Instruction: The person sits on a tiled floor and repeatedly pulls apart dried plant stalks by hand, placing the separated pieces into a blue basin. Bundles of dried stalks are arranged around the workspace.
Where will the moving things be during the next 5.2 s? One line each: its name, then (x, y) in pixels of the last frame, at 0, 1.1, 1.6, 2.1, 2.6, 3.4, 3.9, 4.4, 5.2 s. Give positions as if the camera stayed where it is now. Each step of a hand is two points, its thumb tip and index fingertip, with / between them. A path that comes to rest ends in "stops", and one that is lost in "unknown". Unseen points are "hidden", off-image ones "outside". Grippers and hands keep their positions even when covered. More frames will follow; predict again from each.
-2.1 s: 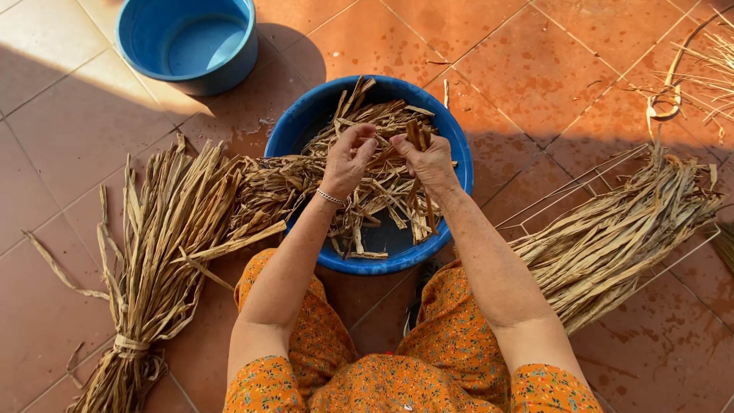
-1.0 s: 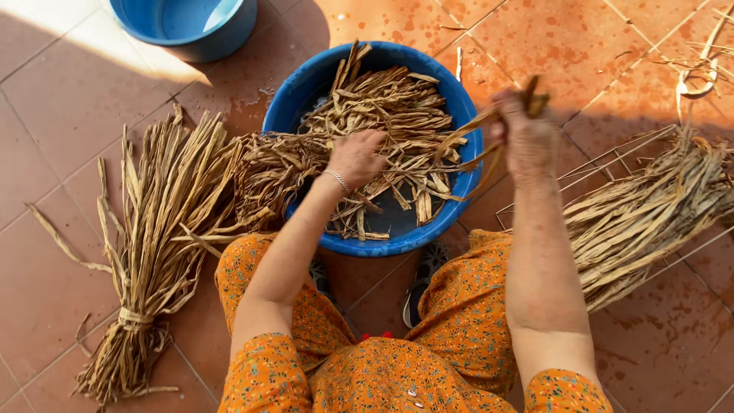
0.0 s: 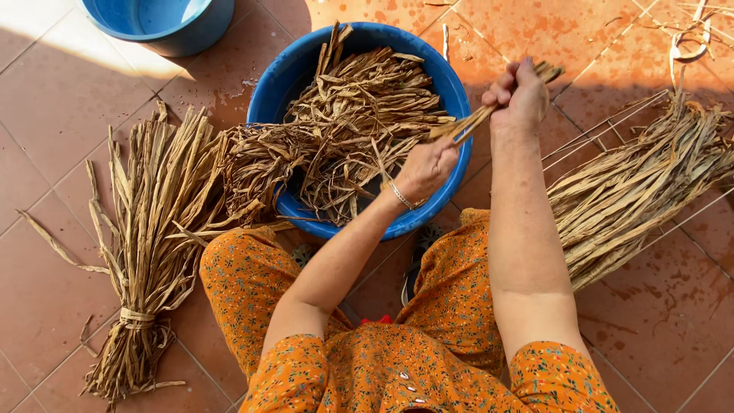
handful of dried plant stalks: (473, 120) (541, 143) (488, 144) (482, 117) (454, 116) (495, 128) (531, 128) (564, 127) (507, 134)
left hand: (450, 144)/(453, 150) (332, 198)/(337, 183) (370, 212)/(375, 210) (367, 214)/(369, 213) (426, 101)/(430, 101) (424, 171)/(423, 172) (369, 210)/(368, 211) (325, 214)/(328, 207) (377, 205)/(374, 202)
right hand: (525, 52)/(508, 65) (662, 115)/(642, 125) (504, 82)/(504, 100) (460, 88)/(461, 93) (440, 85)/(430, 89) (593, 62)/(574, 74) unknown

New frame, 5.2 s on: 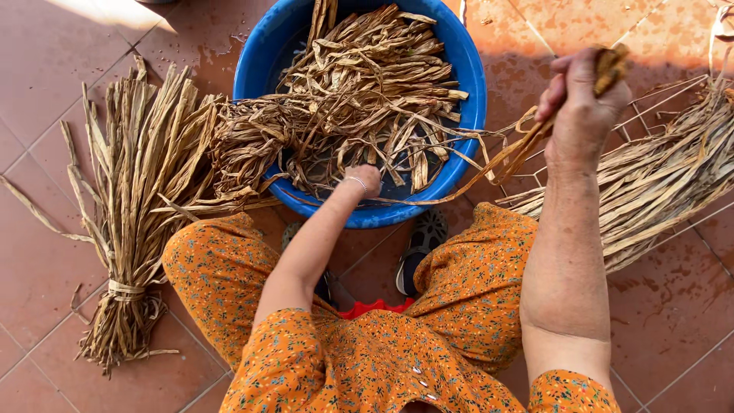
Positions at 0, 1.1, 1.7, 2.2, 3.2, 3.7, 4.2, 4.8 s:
handful of dried plant stalks: (533, 132) (447, 113) (458, 100) (513, 99) (511, 112) (496, 123) (476, 89) (508, 68)
left hand: (377, 183)/(373, 178) (396, 121)/(394, 92) (436, 104)/(443, 110) (415, 162)/(417, 171) (361, 155)/(367, 141) (405, 106)/(408, 90) (446, 70)/(452, 65) (480, 90)/(479, 96)
right hand: (587, 50)/(557, 73) (425, 64)/(425, 56) (486, 29)/(465, 44) (620, 22)/(593, 26) (598, 38)/(568, 42) (497, 48)/(492, 53) (465, 45)/(455, 43) (556, 9)/(532, 23)

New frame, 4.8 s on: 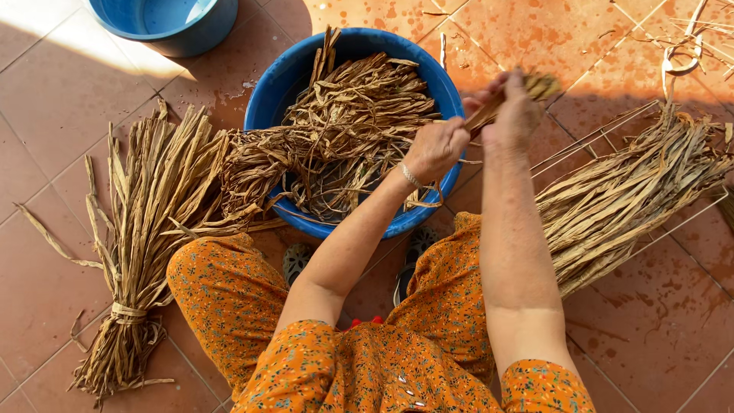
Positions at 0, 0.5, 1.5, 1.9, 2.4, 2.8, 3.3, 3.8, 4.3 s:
handful of dried plant stalks: (482, 115) (482, 140) (528, 182) (522, 184) (475, 166) (460, 181) (433, 157) (440, 152) (440, 156)
left hand: (461, 131)/(460, 138) (426, 191)/(427, 195) (372, 243)/(371, 247) (344, 227)/(349, 219) (381, 205)/(382, 200) (343, 189)/(339, 190) (366, 169)/(366, 160) (384, 188)/(382, 181) (400, 152)/(404, 137)
right hand: (514, 72)/(497, 81) (563, 85)/(547, 89) (662, 155)/(651, 157) (618, 129)/(599, 135) (487, 110)/(473, 117) (441, 122)/(441, 127) (446, 98)/(435, 97) (449, 94)/(444, 95) (410, 123)/(414, 121)

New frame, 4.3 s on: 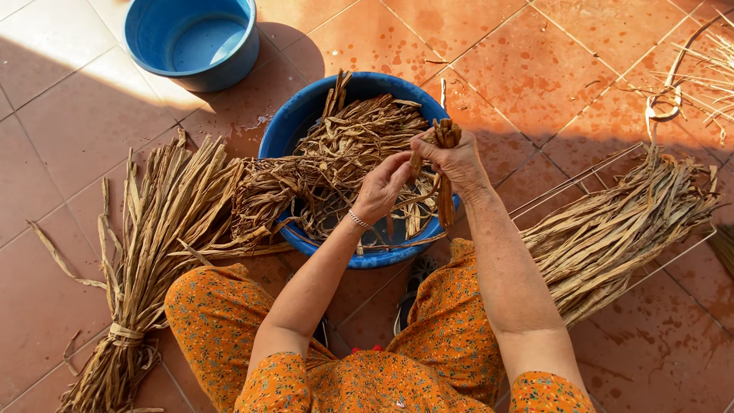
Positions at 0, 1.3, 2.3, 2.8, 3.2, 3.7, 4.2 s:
handful of dried plant stalks: (445, 172) (455, 163) (527, 202) (521, 205) (487, 190) (468, 187) (487, 190)
left hand: (407, 168)/(411, 155) (431, 187)/(435, 199) (381, 252)/(378, 254) (350, 240)/(348, 241) (341, 242)/(342, 242) (378, 201)/(384, 191) (372, 182)/(375, 178)
right hand: (417, 140)/(420, 139) (491, 103)/(482, 107) (661, 179)/(655, 180) unknown

